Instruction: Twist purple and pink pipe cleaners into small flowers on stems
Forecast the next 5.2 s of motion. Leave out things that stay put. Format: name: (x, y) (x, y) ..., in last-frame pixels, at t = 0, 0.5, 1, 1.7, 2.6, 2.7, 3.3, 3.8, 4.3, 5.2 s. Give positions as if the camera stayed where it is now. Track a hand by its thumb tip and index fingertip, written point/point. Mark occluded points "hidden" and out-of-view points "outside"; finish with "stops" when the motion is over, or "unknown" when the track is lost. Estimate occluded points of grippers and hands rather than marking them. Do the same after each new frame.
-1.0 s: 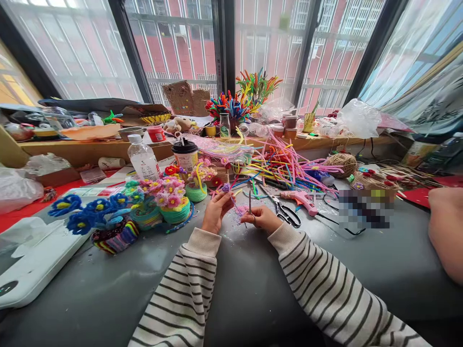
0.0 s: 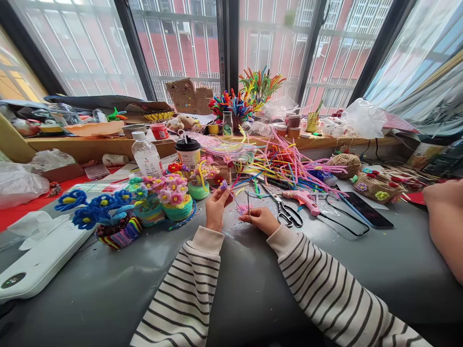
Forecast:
thin dark stem stick: (249, 204) (250, 205) (243, 210) stops
right hand: (239, 218)/(244, 223) (243, 220)/(246, 226) (242, 221)/(241, 234) stops

